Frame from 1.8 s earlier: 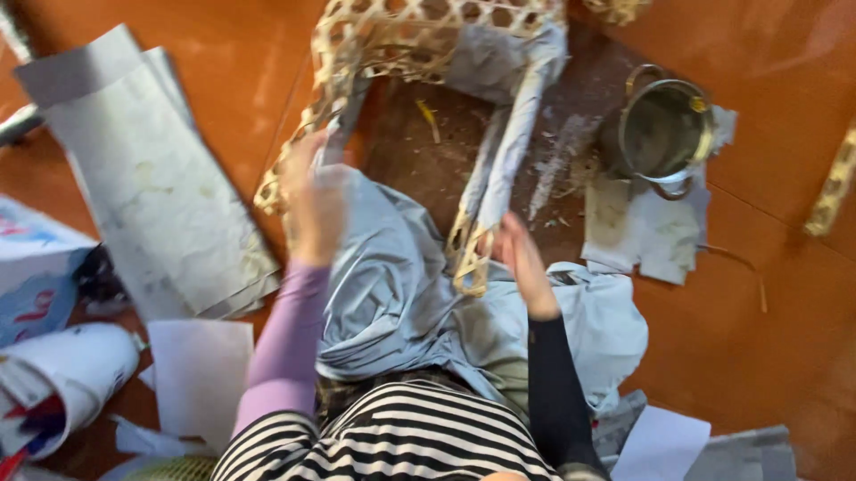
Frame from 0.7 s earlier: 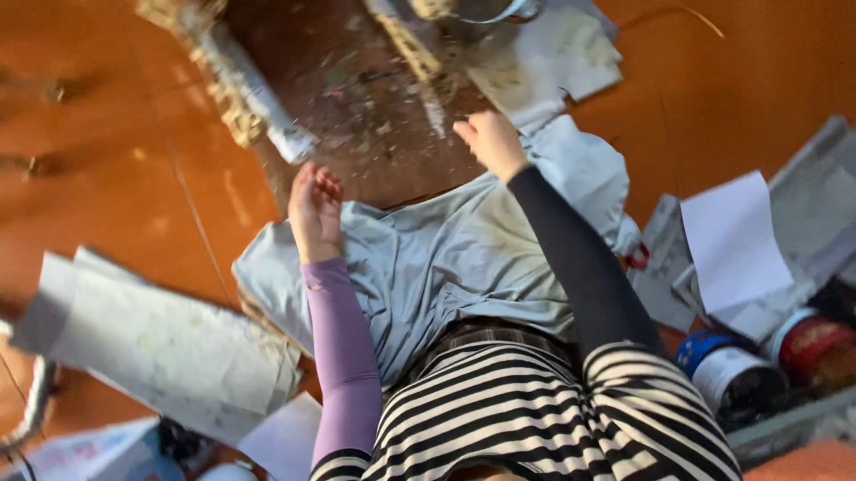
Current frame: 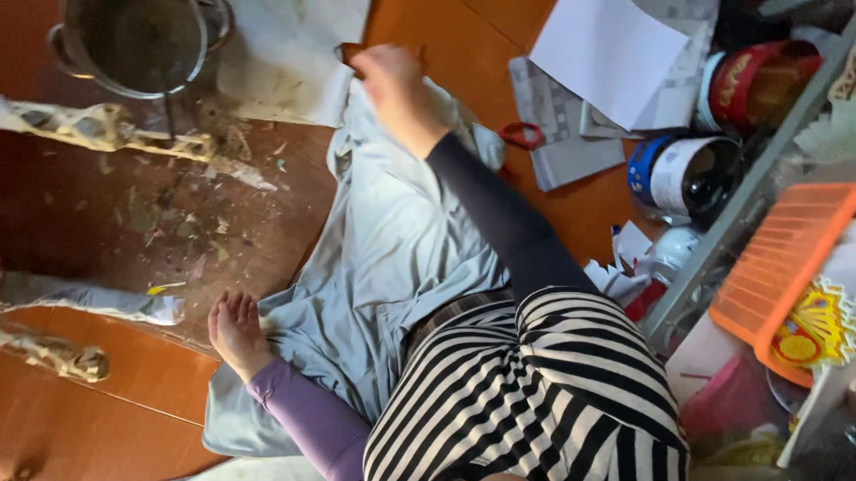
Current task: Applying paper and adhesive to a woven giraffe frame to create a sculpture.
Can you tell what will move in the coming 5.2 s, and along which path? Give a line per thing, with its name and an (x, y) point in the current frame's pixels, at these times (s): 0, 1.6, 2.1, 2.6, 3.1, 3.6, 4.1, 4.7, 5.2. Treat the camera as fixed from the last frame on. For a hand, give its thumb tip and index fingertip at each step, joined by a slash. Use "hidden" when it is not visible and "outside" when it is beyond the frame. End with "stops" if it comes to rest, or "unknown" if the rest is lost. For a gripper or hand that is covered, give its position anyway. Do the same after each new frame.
grey patterned paper piece: hidden (266, 219) (263, 216) (244, 210) (212, 196) (217, 193) (211, 186) (241, 163) (235, 184)
thin glue brush: (167, 110) (167, 110) (167, 110) (167, 110) outside (223, 67) (166, 204) (305, 244) (328, 181)
left hand: (217, 302)/(221, 291) (270, 241)/(263, 232) (266, 238)/(259, 228) (255, 237)/(247, 226) (246, 236)/(236, 227) (249, 225)/(254, 222) (256, 218)/(258, 209) (272, 207)/(274, 200) (232, 260)/(229, 253)
right hand: (370, 79)/(363, 57) (351, 427)/(347, 401) (568, 448)/(477, 414) outside outside (296, 67)/(276, 53) (231, 186)/(222, 174) (366, 223)/(344, 214) (395, 186)/(364, 167)

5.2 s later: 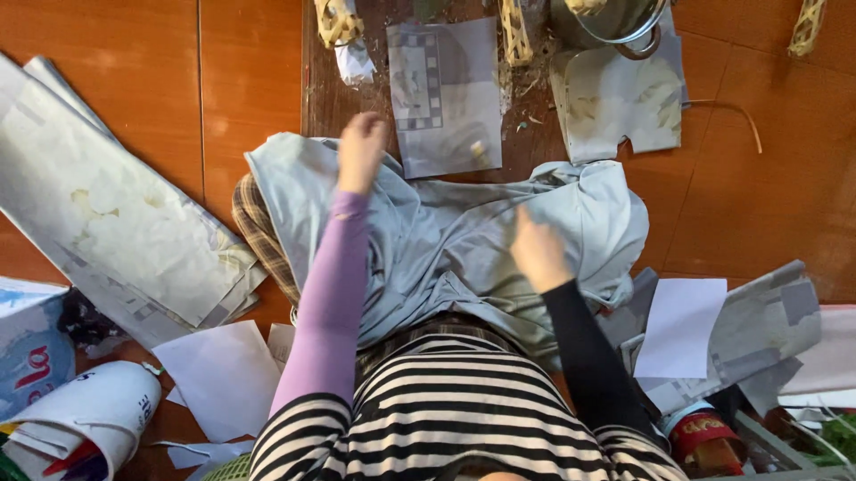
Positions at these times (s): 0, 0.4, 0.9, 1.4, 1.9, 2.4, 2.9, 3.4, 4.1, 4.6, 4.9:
woven bamboo giraffe frame: (448, 13) (448, 13) (448, 13) (448, 13) (448, 13) (448, 13) (448, 13) (448, 13) (448, 13) outside outside
grey patterned paper piece: (445, 98) (445, 98) (445, 98) (457, 83) (454, 78) (443, 98) (485, 69) stops
thin glue brush: (499, 178) (434, 96) (493, 106) (460, 174) (447, 68) (592, 43) (593, 24) stops
white paper sheet: (221, 379) (221, 379) (221, 379) (221, 379) (221, 379) (221, 379) (221, 379) (131, 444) (302, 198) (489, 189) (477, 196)
left hand: (379, 120)/(377, 113) (267, 158)/(240, 159) (214, 173)/(183, 157) (417, 135)/(404, 126) (422, 149)/(404, 126) (417, 143)/(418, 142) (205, 310)/(208, 309) (257, 335)/(238, 333) (416, 201)/(434, 183) outside (405, 80)/(402, 66)
right hand: (518, 233)/(519, 200) (460, 149)/(460, 121) (513, 164)/(517, 132) (494, 221)/(491, 193) (466, 116)/(469, 82) (593, 65)/(587, 61) (600, 85)/(574, 74) (540, 93)/(532, 87) (425, 202)/(418, 175) (556, 233)/(549, 222) (478, 129)/(460, 118)

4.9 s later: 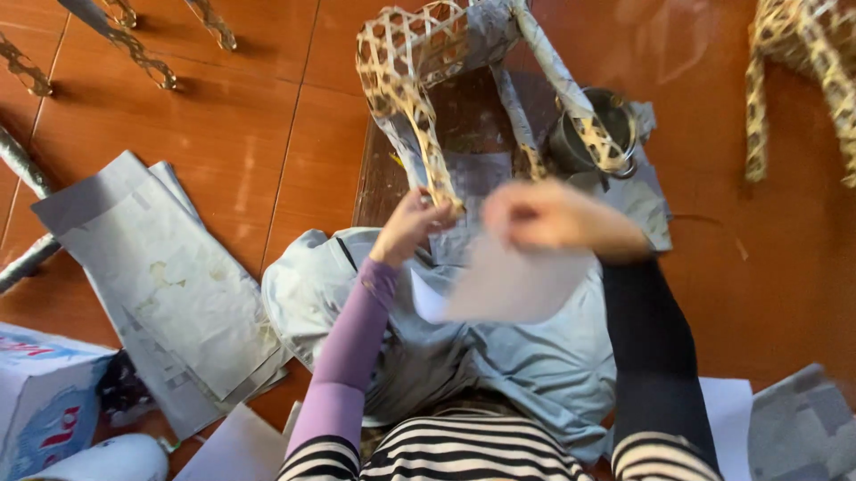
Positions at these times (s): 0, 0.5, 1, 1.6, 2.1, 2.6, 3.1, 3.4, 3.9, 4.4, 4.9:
woven bamboo giraffe frame: (455, 53) (478, 55) (481, 55) (452, 58) (427, 76) (481, 80) (525, 124) (514, 89) (454, 81) (452, 80) (457, 73)
white paper sheet: (508, 281) (445, 208) (448, 217) (416, 237) (421, 214) (447, 182) (485, 203) (482, 192) (443, 204) (430, 180) (432, 177)
left hand: (445, 201)/(443, 191) (404, 148)/(401, 154) (417, 134)/(404, 155) (401, 145)/(385, 146) (441, 187)/(404, 170) (467, 184)/(438, 159) (475, 179)/(466, 167) (471, 177)/(459, 163) (459, 195)/(467, 195) (435, 194)/(465, 193) (438, 189)/(460, 193)
right hand: (506, 235)/(493, 227) (430, 137)/(424, 67) (419, 166)/(426, 122) (417, 173)/(427, 164) (452, 170)/(421, 182) (466, 259)/(476, 223) (495, 239)/(495, 242) (483, 232)/(478, 220) (460, 219)/(455, 196) (445, 225)/(445, 193) (443, 241)/(437, 218)

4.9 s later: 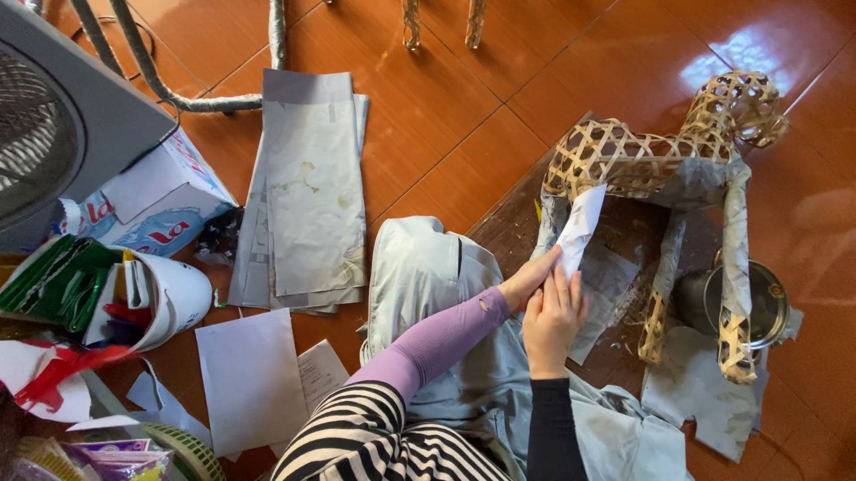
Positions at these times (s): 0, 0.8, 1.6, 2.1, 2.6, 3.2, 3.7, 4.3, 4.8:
woven bamboo giraffe frame: (655, 171) (664, 255) (666, 270) (658, 266) (664, 262) (654, 264) (663, 307) (679, 169) (680, 161)
grey patterned paper piece: (602, 291) (602, 291) (602, 291) (602, 291) (602, 291) (602, 291) (602, 291) (594, 291) (620, 274)
white paper sheet: (578, 235) (565, 244) (581, 236) (577, 238) (579, 240) (578, 239) (565, 252) (580, 221) (579, 218)
left hand: (558, 245)/(572, 262) (558, 228)/(569, 264) (560, 227)/(581, 249) (560, 233)/(566, 260) (559, 235)/(564, 267) (554, 234)/(562, 264) (559, 233)/(568, 263) (558, 228)/(567, 257) (560, 223)/(571, 253)
right hand: (540, 290)/(549, 268) (522, 301)/(531, 293) (547, 288)/(538, 286) (546, 290)/(533, 291) (547, 298)/(532, 301) (555, 296)/(567, 296) (551, 305)/(551, 304) (518, 322)/(522, 298) (633, 319)/(638, 316)

